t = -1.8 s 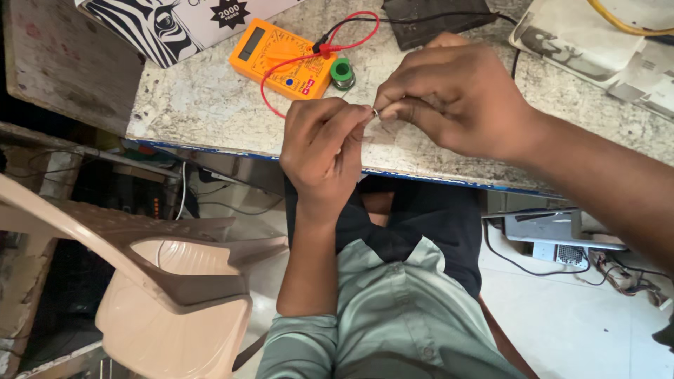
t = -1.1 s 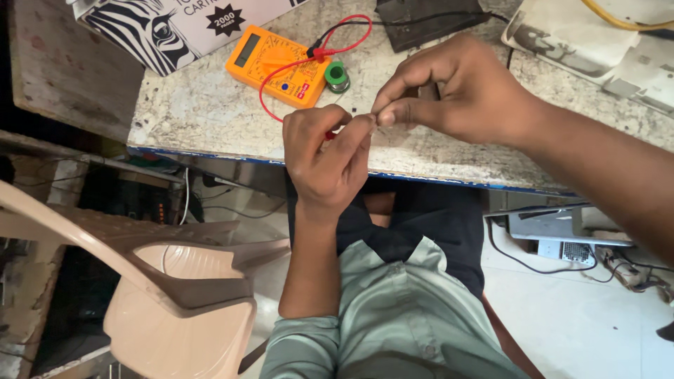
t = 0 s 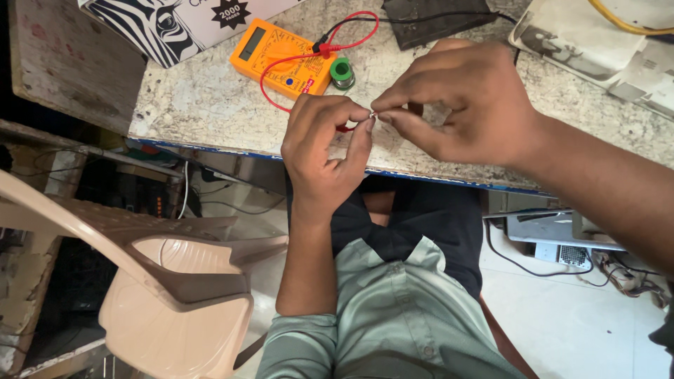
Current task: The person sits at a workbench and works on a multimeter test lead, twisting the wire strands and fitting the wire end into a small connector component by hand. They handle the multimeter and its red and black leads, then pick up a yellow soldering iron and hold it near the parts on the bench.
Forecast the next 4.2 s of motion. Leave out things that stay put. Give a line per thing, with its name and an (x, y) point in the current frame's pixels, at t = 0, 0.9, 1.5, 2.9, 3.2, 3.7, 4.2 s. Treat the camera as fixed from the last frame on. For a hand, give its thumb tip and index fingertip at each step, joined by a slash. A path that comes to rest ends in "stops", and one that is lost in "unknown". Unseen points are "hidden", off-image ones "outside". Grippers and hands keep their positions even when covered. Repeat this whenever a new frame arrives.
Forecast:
small red LED with wire legs: (372, 115) (371, 119) (373, 115) (361, 107) (354, 108) (353, 108) (363, 110)
red multimeter test lead: (262, 89) (262, 89) (262, 89) (262, 89) (276, 89) (279, 97) (282, 97)
left hand: (366, 119)/(361, 111) (372, 123)/(361, 115) (368, 121)/(363, 115) (357, 115)/(348, 110) (353, 113)/(343, 106) (357, 117)/(341, 118) (361, 121)/(354, 115)
right hand: (392, 117)/(383, 107) (389, 118)/(390, 102) (381, 112)/(395, 101) (372, 142)/(365, 110) (368, 140)/(356, 130) (369, 125)/(367, 111) (399, 131)/(377, 118)

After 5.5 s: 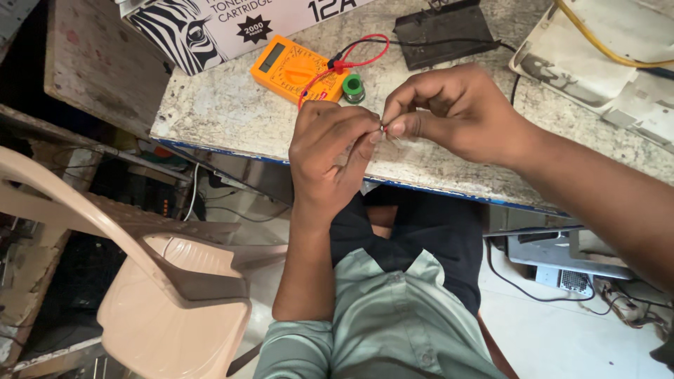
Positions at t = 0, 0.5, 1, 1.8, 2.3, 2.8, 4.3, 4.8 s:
small red LED with wire legs: (381, 127) (383, 132) (382, 136) (385, 136) (388, 136) (389, 148) (391, 140) (390, 141)
left hand: (381, 135)/(375, 125) (386, 141)/(372, 123) (386, 145)/(374, 135) (394, 144)/(379, 136) (390, 143)/(380, 130) (386, 147)/(380, 143) (399, 149)/(392, 121) (386, 161)/(388, 148)
right hand: (397, 126)/(389, 122) (397, 132)/(391, 128) (396, 134)/(390, 126) (396, 128)/(390, 123) (397, 127)/(393, 121) (398, 137)/(392, 139) (403, 148)/(403, 146) (404, 161)/(393, 152)

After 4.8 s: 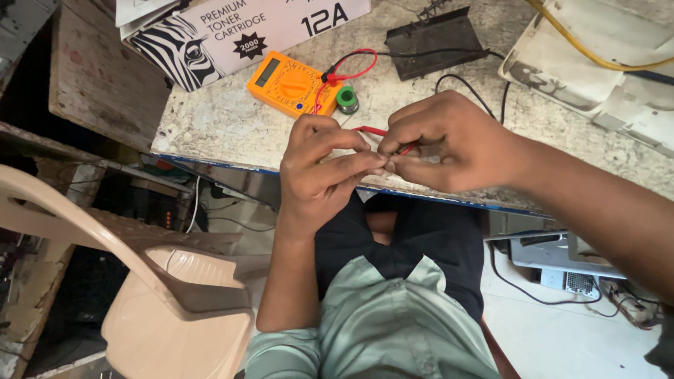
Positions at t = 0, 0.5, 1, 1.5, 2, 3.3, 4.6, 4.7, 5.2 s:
small red LED with wire legs: (384, 151) (382, 152) (380, 153) (379, 151) (374, 153) (368, 143) (370, 137) (370, 136) (375, 141)
left hand: (381, 170)/(382, 157) (386, 171)/(375, 158) (372, 159)/(374, 141) (373, 150)/(371, 140) (371, 152)/(371, 148) (359, 143)/(364, 137) (362, 134)/(365, 133) (362, 134)/(365, 133) (369, 137)/(369, 136)
right hand: (398, 169)/(388, 160) (399, 164)/(393, 160) (394, 151)/(388, 146) (395, 147)/(391, 144) (389, 156)/(387, 148) (384, 143)/(382, 135) (385, 138)/(383, 127) (385, 143)/(377, 125) (387, 141)/(383, 133)

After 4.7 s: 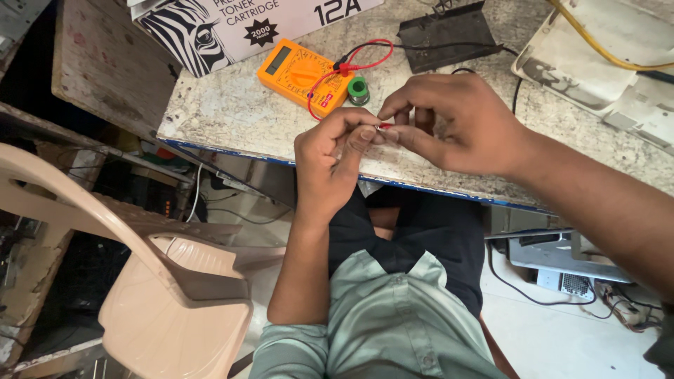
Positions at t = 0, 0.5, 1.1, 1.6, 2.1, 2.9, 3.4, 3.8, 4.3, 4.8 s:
left hand: (372, 126)/(375, 124) (379, 128)/(379, 128) (379, 129)/(383, 130) (385, 134)/(382, 125) (379, 138)/(379, 128) (373, 135)/(373, 124) (373, 133)/(376, 120) (377, 134)/(377, 128) (377, 130)/(374, 122) (376, 128)/(372, 131)
right hand: (395, 135)/(388, 116) (398, 133)/(395, 124) (401, 135)/(396, 125) (397, 133)/(397, 122) (400, 143)/(392, 123) (389, 149)/(379, 134) (388, 148)/(390, 155) (392, 135)/(400, 132) (395, 122)/(397, 118) (395, 123)/(397, 117)

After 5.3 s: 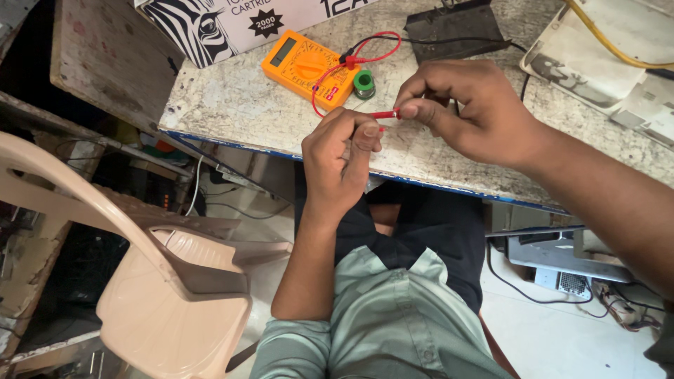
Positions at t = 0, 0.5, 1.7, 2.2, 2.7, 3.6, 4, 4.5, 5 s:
small red LED with wire legs: (381, 128) (389, 137) hidden hidden hidden hidden (418, 102) (415, 107) (417, 116)
small red LED with wire legs: (397, 114) (407, 138) (443, 49) (438, 59) (440, 68) (444, 84) (439, 97) (432, 106) (426, 115)
left hand: (377, 122)/(374, 133) (382, 124)/(368, 140) (493, 275)/(475, 272) unknown
right hand: (407, 109)/(406, 107) (416, 133)/(407, 126) (447, 52)/(453, 56) (448, 65)/(456, 65) unknown

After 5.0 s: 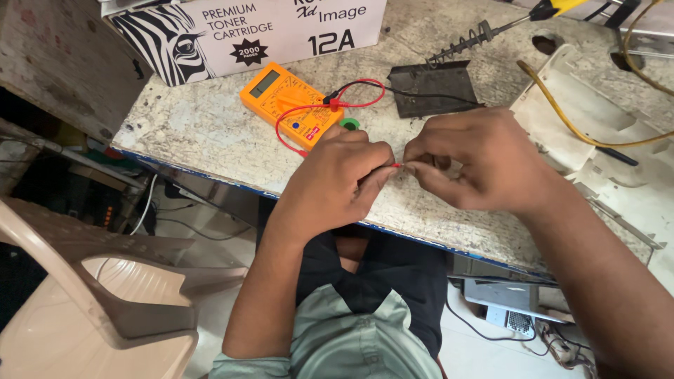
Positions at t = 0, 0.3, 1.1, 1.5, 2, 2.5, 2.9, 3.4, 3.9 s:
small red LED with wire legs: (404, 165) (407, 165) hidden hidden hidden (408, 195) (392, 198) stops
left hand: (392, 174)/(381, 171) (390, 173)/(379, 170) (393, 176)/(384, 173) (392, 176)/(383, 173) (395, 178)/(393, 169) (396, 184)/(387, 173) (397, 181)/(390, 169) (396, 182)/(396, 170) (398, 178)/(390, 170)
right hand: (417, 172)/(416, 163) (423, 167)/(422, 159) (425, 181)/(427, 156) (418, 177)/(411, 167) (415, 178)/(413, 169) (419, 172)/(416, 163) (420, 178)/(410, 163) (414, 186)/(413, 172) (416, 179)/(412, 168)

